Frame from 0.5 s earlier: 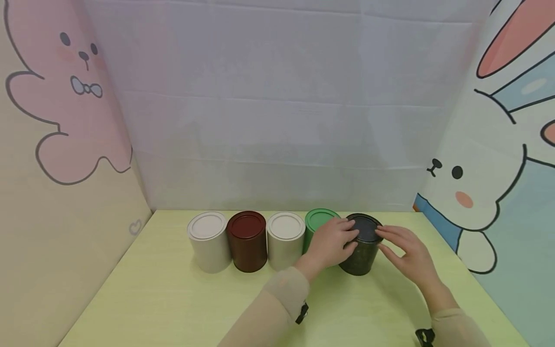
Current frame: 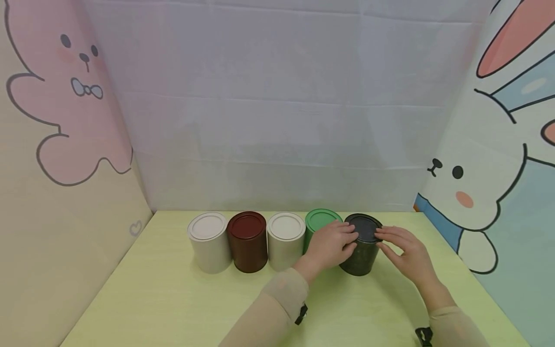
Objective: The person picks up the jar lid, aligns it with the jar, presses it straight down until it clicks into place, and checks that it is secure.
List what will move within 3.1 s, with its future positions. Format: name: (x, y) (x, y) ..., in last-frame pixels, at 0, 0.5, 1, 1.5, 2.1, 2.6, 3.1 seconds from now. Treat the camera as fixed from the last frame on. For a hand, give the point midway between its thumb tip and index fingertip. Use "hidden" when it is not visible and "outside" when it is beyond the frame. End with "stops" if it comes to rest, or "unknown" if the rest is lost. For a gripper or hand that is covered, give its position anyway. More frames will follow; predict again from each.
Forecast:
right hand: (376, 240) (375, 229) (374, 226) stops

